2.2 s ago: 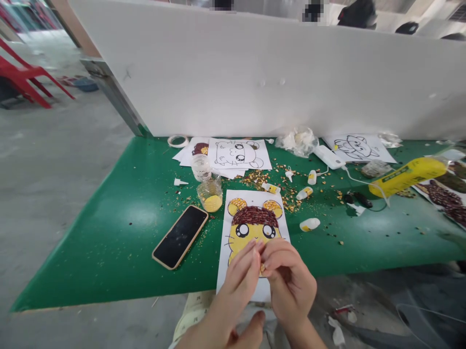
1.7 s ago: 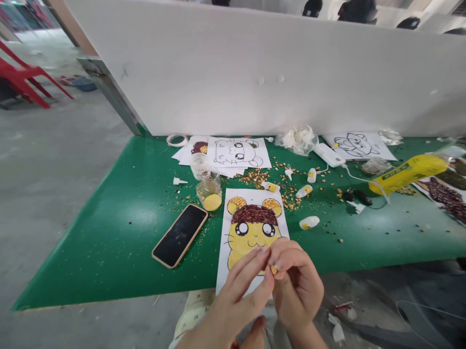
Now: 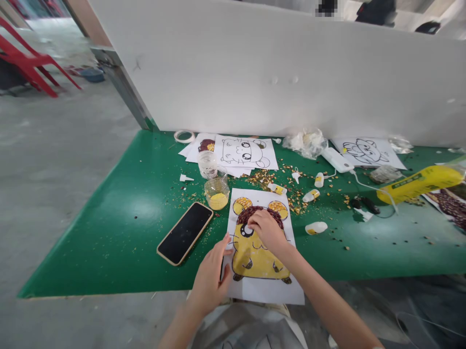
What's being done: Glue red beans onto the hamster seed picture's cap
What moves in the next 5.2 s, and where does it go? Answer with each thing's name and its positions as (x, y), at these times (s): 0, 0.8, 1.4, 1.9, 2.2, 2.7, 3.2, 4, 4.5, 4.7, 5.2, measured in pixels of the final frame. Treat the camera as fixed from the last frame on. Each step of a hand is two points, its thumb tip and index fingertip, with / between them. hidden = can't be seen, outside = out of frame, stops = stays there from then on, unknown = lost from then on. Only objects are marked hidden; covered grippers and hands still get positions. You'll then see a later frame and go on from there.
left hand: (226, 264)/(228, 236) (227, 265)/(229, 236) (236, 273)/(242, 238) (258, 327)/(260, 246) (251, 313)/(264, 253) (254, 301)/(266, 255) (259, 301)/(264, 254) (255, 299)/(265, 252) (256, 284)/(258, 244) (247, 262)/(258, 248) (249, 264)/(232, 271)
right hand: (250, 222)/(249, 229) (279, 223)/(278, 225) (276, 232)/(275, 236) (277, 257)/(276, 258) (275, 254)/(272, 255) (275, 252)/(270, 254) (274, 255)/(266, 256) (272, 264)/(264, 265) (287, 257)/(283, 258) (286, 247)/(282, 248) (289, 241)/(286, 243)

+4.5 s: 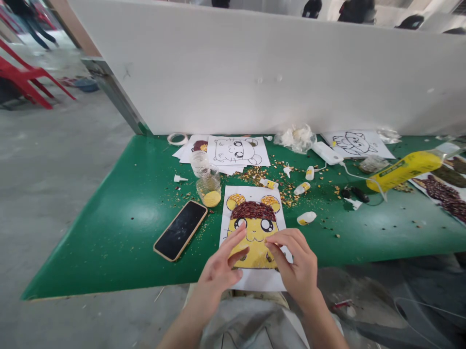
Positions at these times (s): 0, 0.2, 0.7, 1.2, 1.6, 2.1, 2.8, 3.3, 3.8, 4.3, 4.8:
left hand: (242, 269)/(245, 233) (234, 250)/(245, 237) (238, 253)/(222, 261) (225, 237)/(233, 240) (228, 240)/(223, 248) (228, 241)/(222, 249) (228, 238)/(228, 237) (228, 238)/(224, 222) (233, 245)/(222, 219) (233, 242)/(225, 219) (237, 274)/(248, 229)
right hand: (272, 243)/(267, 244) (273, 236)/(269, 237) (278, 232)/(276, 233) (275, 231)/(273, 233) (279, 230)/(278, 232) (284, 231)/(283, 233) (285, 231)/(285, 233) (284, 231)/(283, 233) (290, 227)/(289, 227) (290, 225)/(291, 229) (249, 236)/(243, 235)

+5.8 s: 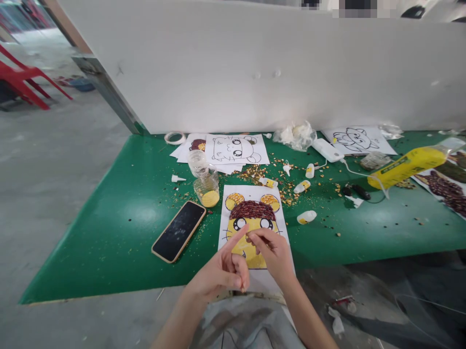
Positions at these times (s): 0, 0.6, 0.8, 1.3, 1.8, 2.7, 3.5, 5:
left hand: (243, 283)/(243, 227) (256, 280)/(246, 228) (253, 280)/(247, 228) (250, 281)/(246, 229) (251, 285)/(249, 231) (255, 283)/(246, 229) (241, 279)/(247, 229) (233, 280)/(254, 238)

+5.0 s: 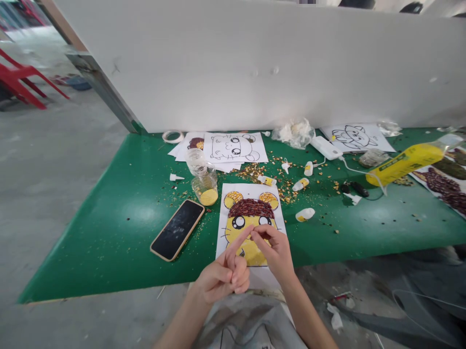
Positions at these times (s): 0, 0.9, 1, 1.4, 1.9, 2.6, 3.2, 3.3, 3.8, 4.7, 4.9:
left hand: (231, 277)/(252, 235) (232, 279)/(250, 232) (230, 278)/(251, 233) (229, 277)/(251, 233) (242, 289)/(251, 230) (231, 278)/(252, 233) (229, 272)/(244, 228) (226, 269)/(239, 226) (227, 271)/(234, 228) (240, 259)/(240, 235) (246, 258)/(240, 235)
right hand: (254, 233)/(252, 238) (255, 232)/(253, 237) (256, 232)/(254, 238) (259, 232)/(257, 238) (257, 232)/(254, 235) (259, 232)/(258, 238) (268, 228)/(263, 231) (270, 229)/(264, 232) (265, 229)/(261, 232) (259, 238)/(255, 238) (258, 244)/(259, 243)

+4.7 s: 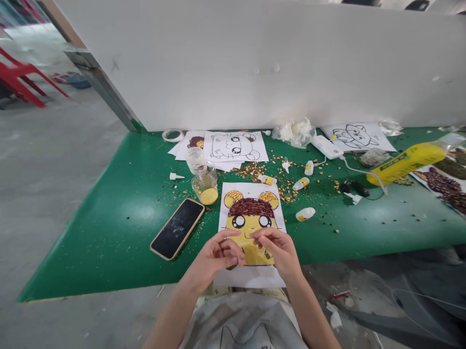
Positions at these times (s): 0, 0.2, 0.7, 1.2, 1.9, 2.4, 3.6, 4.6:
left hand: (240, 259)/(240, 235) (245, 257)/(240, 234) (247, 245)/(243, 232) (243, 240)/(235, 221) (246, 247)/(241, 226) (251, 249)/(240, 229) (245, 240)/(225, 222) (250, 246)/(233, 222)
right hand: (259, 237)/(255, 237) (258, 243)/(259, 242) (262, 236)/(255, 241) (253, 243)/(246, 240) (257, 243)/(259, 244) (255, 245)/(260, 247) (256, 244)/(254, 245) (253, 248)/(250, 250)

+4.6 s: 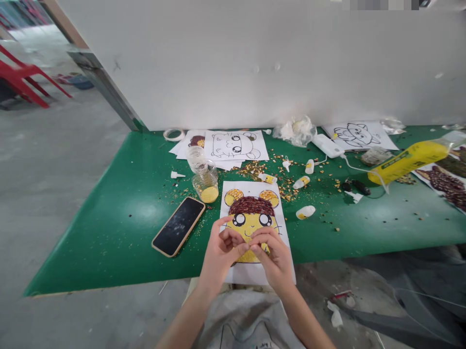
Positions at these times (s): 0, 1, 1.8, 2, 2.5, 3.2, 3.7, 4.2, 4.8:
left hand: (249, 242)/(233, 220) (251, 251)/(236, 225) (250, 259)/(232, 225) (250, 261)/(232, 225) (249, 264)/(232, 225) (248, 265)/(230, 224) (243, 266)/(236, 236) (245, 261)/(241, 233) (251, 245)/(254, 246)
right hand: (253, 244)/(250, 246) (256, 245)/(254, 248) (254, 260)/(250, 262) (257, 262)/(253, 263) (256, 265)/(249, 265) (261, 266)/(254, 268) (257, 264)/(251, 265) (262, 253)/(257, 257) (254, 244)/(246, 243)

